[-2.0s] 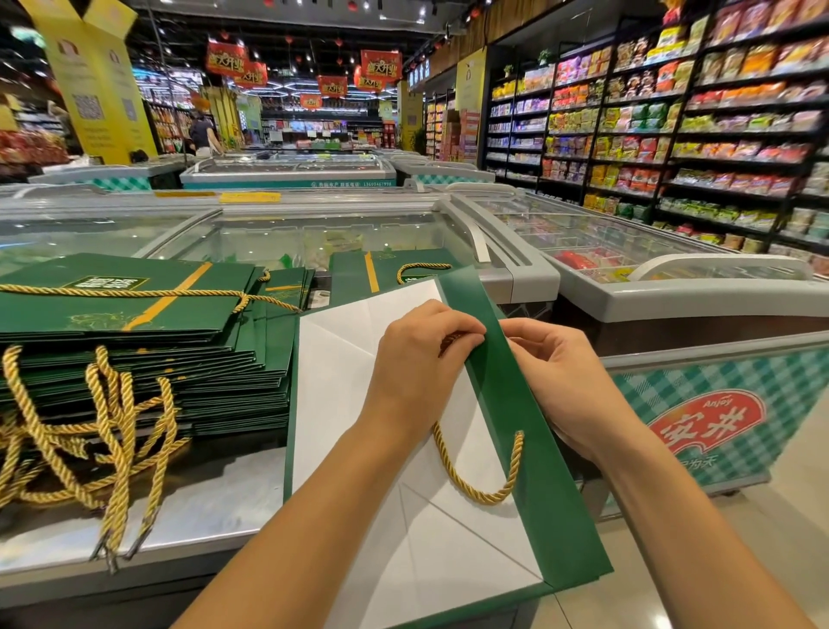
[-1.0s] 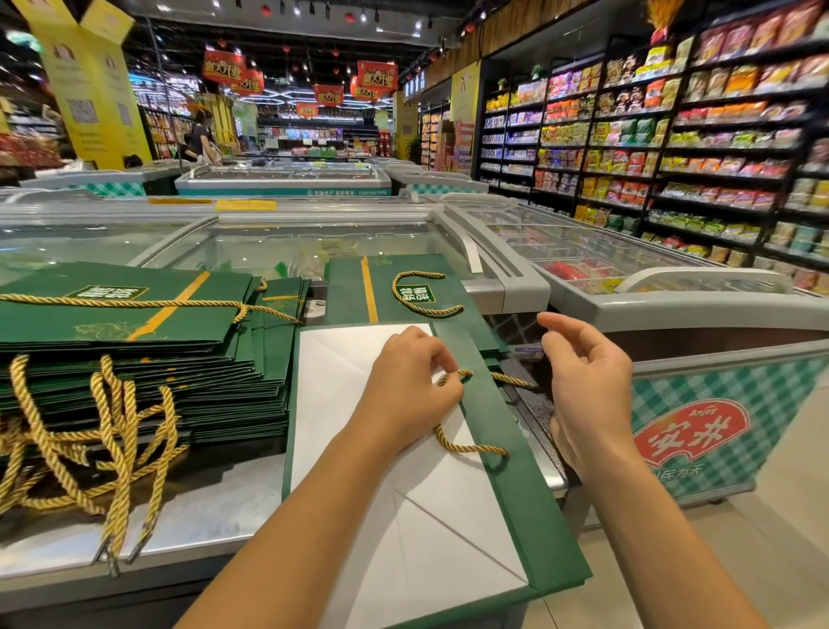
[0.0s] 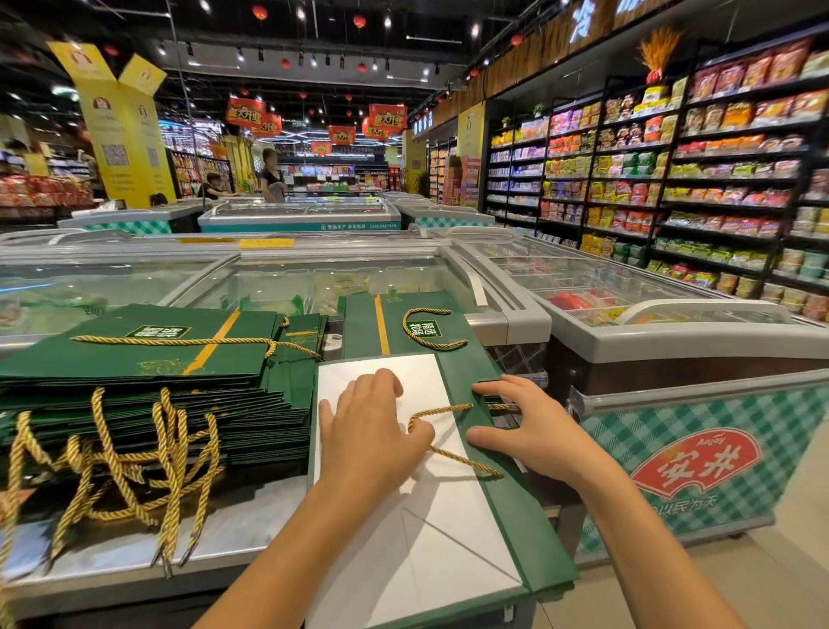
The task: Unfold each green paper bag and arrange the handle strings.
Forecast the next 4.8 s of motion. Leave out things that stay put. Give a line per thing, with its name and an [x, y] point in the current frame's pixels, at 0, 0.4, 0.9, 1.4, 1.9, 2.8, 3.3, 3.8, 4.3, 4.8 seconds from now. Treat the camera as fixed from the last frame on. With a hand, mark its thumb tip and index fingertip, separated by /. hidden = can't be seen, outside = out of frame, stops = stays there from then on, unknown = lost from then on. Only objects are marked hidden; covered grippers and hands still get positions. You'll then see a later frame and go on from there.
green paper bag with gold rope handles: [425, 477] [418, 480] [413, 483] [410, 487] [295, 468] hidden [342, 285] [403, 302] [392, 317] [376, 308]
left hand: [414, 414]/[402, 392] [395, 415]/[387, 431] [376, 433]/[376, 429] [372, 424]/[381, 420] [342, 303]/[386, 337] [184, 363]/[190, 374] [337, 296]/[297, 261] [380, 328]/[365, 318] [398, 344]/[390, 324] [378, 334]/[367, 328]
right hand: [467, 429]/[473, 377] [468, 430]/[473, 377] [468, 432]/[473, 379] [480, 415]/[496, 422] [403, 328]/[367, 339] [313, 421]/[359, 349] [418, 325]/[452, 296] [445, 326]/[458, 318] [406, 347]/[420, 323] [405, 331]/[417, 313]

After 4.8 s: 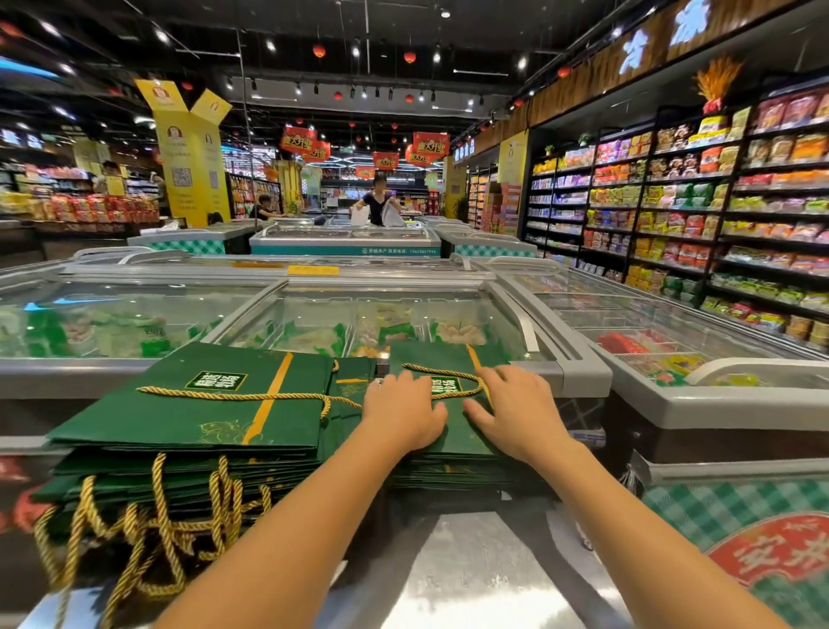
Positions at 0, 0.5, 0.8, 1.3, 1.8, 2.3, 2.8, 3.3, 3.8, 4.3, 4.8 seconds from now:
green paper bag with gold rope handles: [453, 396] [450, 359] stops
green paper bag with gold rope handles: [201, 393] [239, 394] [234, 396] [314, 355] [435, 382] [430, 425] [466, 428] [498, 488] [485, 496] stops
left hand: [435, 395]/[421, 385] [178, 388]/[111, 403] [145, 394]/[86, 433] [171, 401]/[169, 391] [344, 418]/[324, 420] [274, 404]/[287, 400] [357, 491]/[319, 432] [439, 561]/[441, 510] [456, 600]/[456, 529] [450, 587]/[449, 529] [448, 585]/[449, 529]
right hand: [463, 392]/[474, 370] [270, 402]/[331, 435] [259, 430]/[331, 446] [371, 407]/[396, 387] [471, 421]/[468, 391] [567, 414]/[525, 417] [520, 450]/[507, 418] [544, 475]/[544, 461] [415, 468]/[423, 438] [463, 464]/[462, 462] [450, 489]/[443, 450]

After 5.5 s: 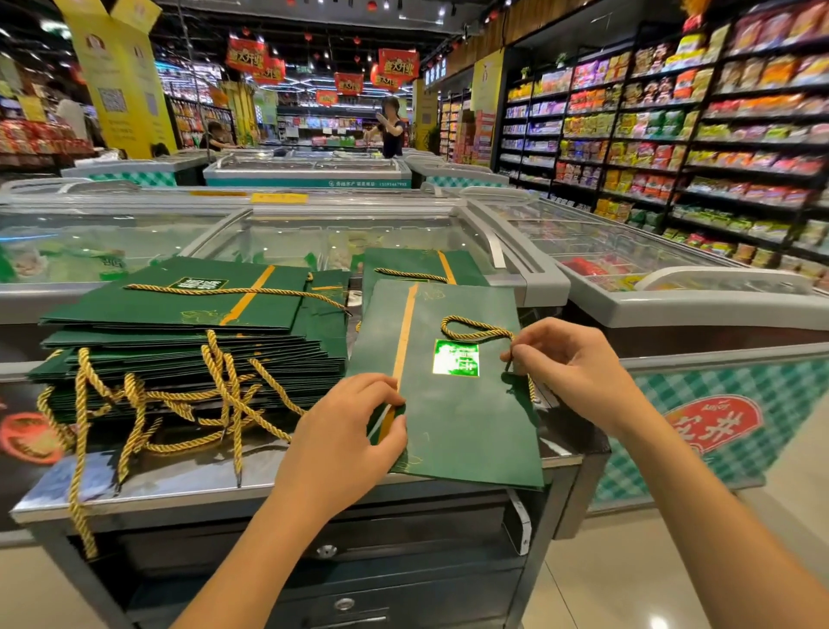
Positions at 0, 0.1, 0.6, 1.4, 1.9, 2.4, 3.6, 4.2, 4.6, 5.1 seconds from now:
left hand: [402, 419]/[404, 404] [400, 419]/[402, 405] [398, 418]/[403, 405] [507, 383]/[512, 370] [497, 380]/[502, 379] [489, 368]/[493, 366] [532, 381]/[508, 354] [471, 360]/[476, 361] [449, 358]/[421, 359] [422, 341]/[415, 351]
right hand: [516, 352]/[511, 351] [512, 365]/[507, 359] [511, 384]/[510, 366] [514, 379]/[525, 356] [524, 380]/[527, 342] [514, 381]/[515, 361] [542, 351]/[534, 351] [510, 372]/[506, 330] [498, 377]/[503, 338] [506, 375]/[506, 342]

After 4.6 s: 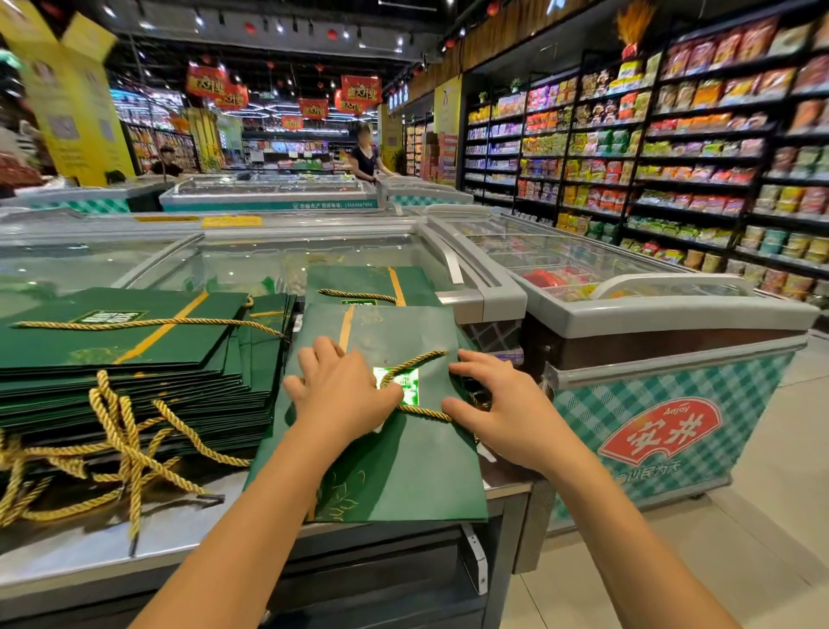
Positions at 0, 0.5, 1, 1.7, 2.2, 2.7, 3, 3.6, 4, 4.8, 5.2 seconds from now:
green paper bag with gold rope handles: [376, 409] [376, 410] [376, 406] [376, 406] [373, 404] [371, 416] [373, 416] [395, 389] [380, 227] [408, 409] [383, 429]
left hand: [391, 383]/[363, 385] [360, 366]/[351, 378] [383, 379]/[362, 372] [353, 358]/[381, 364] [355, 354]/[377, 363] [354, 347]/[371, 362] [346, 356]/[357, 353] [365, 377]/[293, 331] [338, 266]/[249, 219] [290, 390]/[332, 363] [386, 442]/[382, 381]
right hand: [442, 400]/[448, 358] [451, 398]/[451, 361] [449, 398]/[450, 360] [449, 399]/[447, 363] [448, 399]/[447, 364] [444, 399]/[447, 366] [448, 382]/[462, 374] [471, 345]/[470, 350] [506, 227]/[497, 236] [471, 380]/[465, 360] [475, 379]/[475, 360]

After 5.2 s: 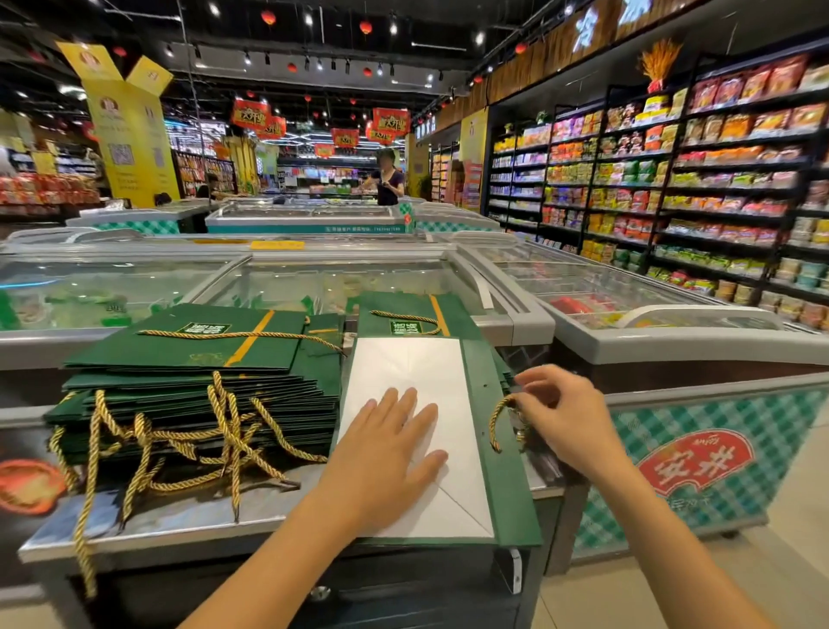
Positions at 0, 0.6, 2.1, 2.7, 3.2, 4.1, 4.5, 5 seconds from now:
green paper bag with gold rope handles: [434, 434] [436, 440] [436, 458] stops
left hand: [439, 444]/[433, 392] [442, 449]/[436, 399] [470, 406]/[466, 410] [489, 408]/[497, 390] [481, 385]/[489, 378] [483, 381]/[488, 373] [482, 378]/[487, 367] [500, 379]/[491, 356]
right hand: [514, 395]/[513, 378] [526, 392]/[521, 387] [516, 423]/[511, 418] [515, 416]/[512, 413] [511, 399]/[506, 391] [506, 389]/[499, 363] [504, 390]/[495, 358] [499, 399]/[490, 365]

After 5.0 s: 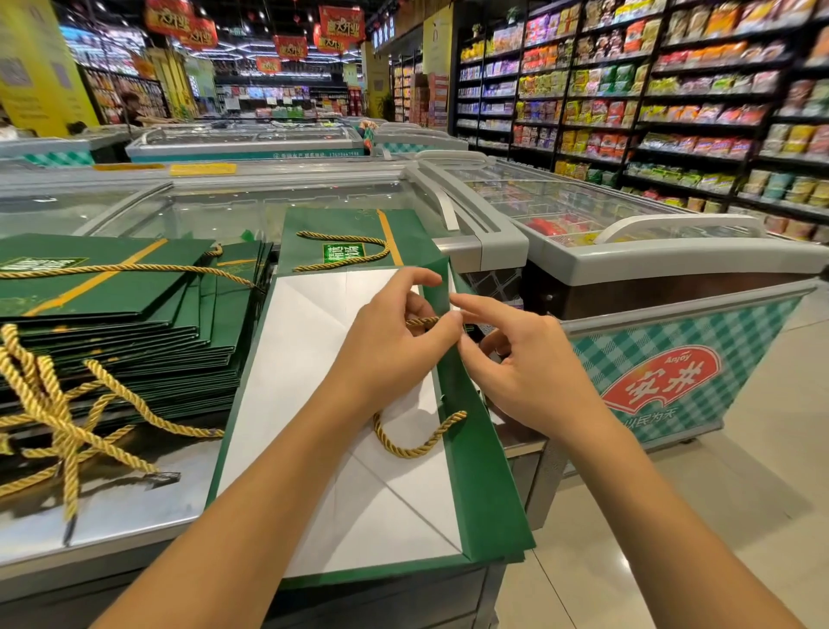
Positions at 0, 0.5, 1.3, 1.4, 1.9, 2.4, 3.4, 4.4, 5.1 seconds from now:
green paper bag with gold rope handles: [372, 415] [370, 417] [370, 422] [368, 420] [367, 423] [373, 415] [358, 410] [364, 397] [360, 223]
left hand: [459, 308]/[447, 278] [430, 328]/[448, 300] [448, 325]/[464, 292] [454, 325]/[467, 290] [456, 336]/[460, 304] [375, 323]/[376, 305] [352, 349]/[364, 359] [319, 348]/[325, 338] [211, 202]/[224, 225]
right hand: [458, 334]/[445, 290] [468, 328]/[460, 321] [457, 329]/[448, 324] [466, 323]/[457, 323] [488, 322]/[482, 276] [439, 363]/[452, 303] [435, 361]/[455, 301] [429, 358]/[440, 323] [488, 179]/[492, 177]

